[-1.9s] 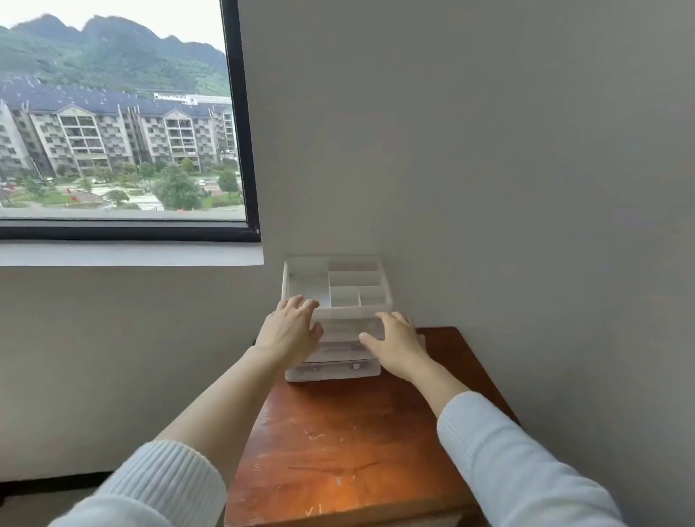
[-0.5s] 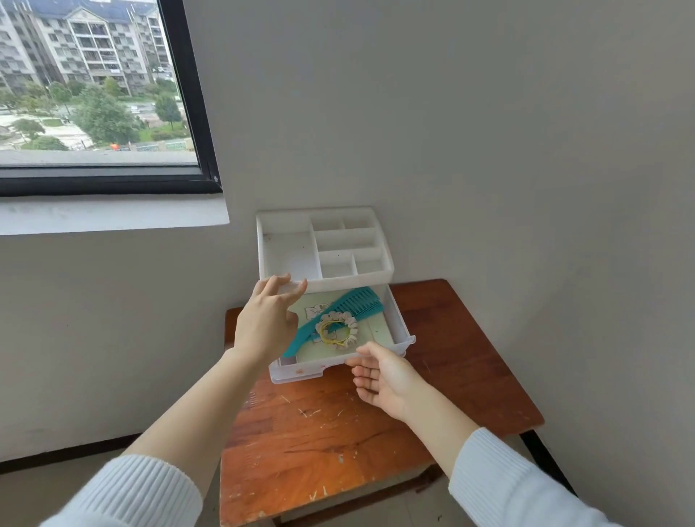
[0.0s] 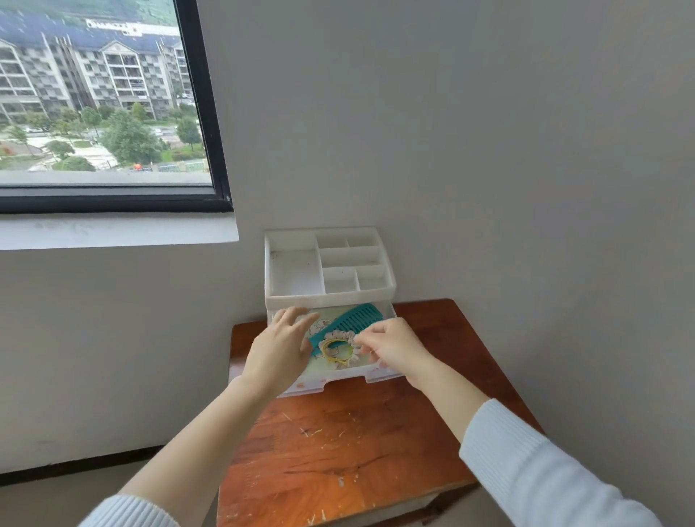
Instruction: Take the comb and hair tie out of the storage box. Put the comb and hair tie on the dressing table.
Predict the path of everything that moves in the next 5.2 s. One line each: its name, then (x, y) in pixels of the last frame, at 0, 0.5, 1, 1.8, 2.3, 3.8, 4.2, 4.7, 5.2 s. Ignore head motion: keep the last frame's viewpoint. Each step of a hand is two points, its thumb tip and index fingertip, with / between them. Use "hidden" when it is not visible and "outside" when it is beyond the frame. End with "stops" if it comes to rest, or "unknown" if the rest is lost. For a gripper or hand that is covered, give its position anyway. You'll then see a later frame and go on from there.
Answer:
pair of teal combs: (339, 325) (339, 323) (334, 324) (270, 402) hidden hidden hidden hidden hidden
yellow and gray hair ties: (340, 349) (342, 344) (354, 331) (314, 354) hidden hidden hidden hidden hidden
left hand: (308, 338)/(316, 309) (314, 350)/(309, 327) (317, 340)/(311, 333) (260, 420)/(253, 454) unknown
right hand: (357, 338)/(355, 347) (349, 339)/(353, 336) (359, 323)/(366, 324) (320, 349)/(329, 347) unknown

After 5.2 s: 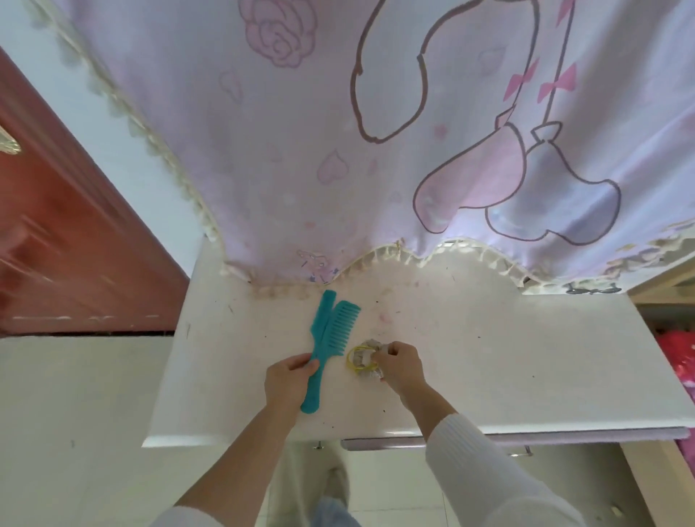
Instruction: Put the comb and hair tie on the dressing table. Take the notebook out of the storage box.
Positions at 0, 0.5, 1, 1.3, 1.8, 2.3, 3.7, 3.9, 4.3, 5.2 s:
left hand: (318, 366)/(314, 358) (298, 374)/(298, 354) (341, 398)/(359, 381) outside unknown
right hand: (377, 359)/(379, 360) (372, 362)/(379, 353) (412, 447)/(435, 416) outside unknown

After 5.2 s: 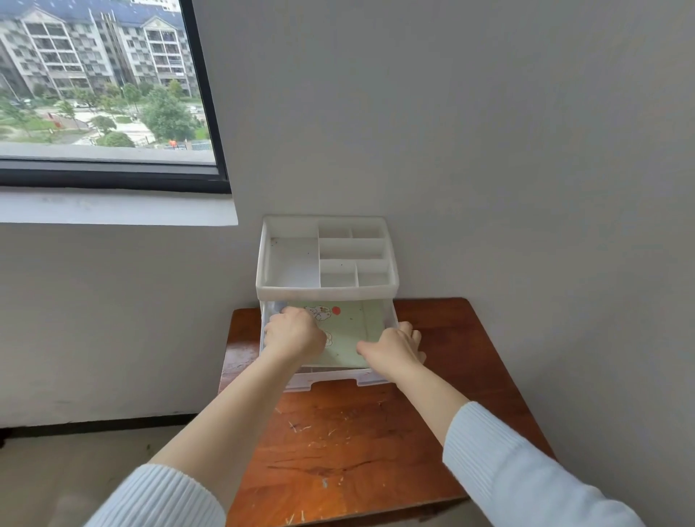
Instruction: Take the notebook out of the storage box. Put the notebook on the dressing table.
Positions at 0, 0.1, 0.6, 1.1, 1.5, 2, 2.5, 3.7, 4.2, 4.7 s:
clear plastic storage box drawer: (331, 350) (331, 350) (331, 350) (331, 350) (332, 322) (330, 305) (337, 318) hidden hidden hidden
light green cartoon notebook: (340, 334) (338, 334) (330, 328) (344, 389) (343, 366) (338, 335) (263, 401) hidden hidden hidden
left hand: (310, 331)/(291, 323) (294, 328)/(299, 327) (289, 322)/(289, 325) (293, 395)/(300, 381) (299, 376)/(304, 360) (296, 338)/(301, 322) (213, 434)/(214, 417) unknown
right hand: (361, 342)/(377, 343) (362, 342)/(374, 346) (377, 321)/(390, 334) (394, 397)/(383, 384) (389, 371)/(379, 353) (380, 343)/(375, 336) (307, 381)/(295, 370) unknown

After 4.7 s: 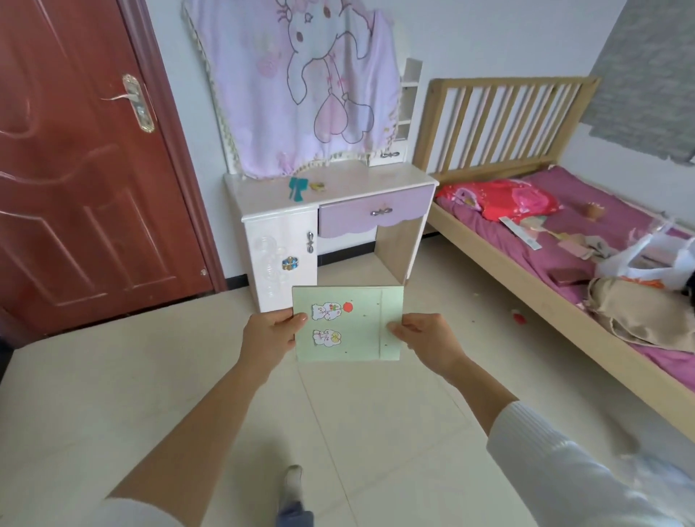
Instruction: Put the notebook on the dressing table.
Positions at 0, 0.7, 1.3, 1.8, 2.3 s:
light green cartoon notebook: (347, 323) (355, 178) (367, 168) (351, 173) (350, 174)
left hand: (305, 317)/(310, 308) (342, 187)/(343, 187) (362, 176)/(362, 177) (350, 179)/(347, 181) (343, 184)/(344, 185)
right hand: (392, 324)/(401, 343) (369, 188)/(368, 193) (380, 173)/(377, 174) (367, 178)/(362, 177) (366, 179)/(362, 178)

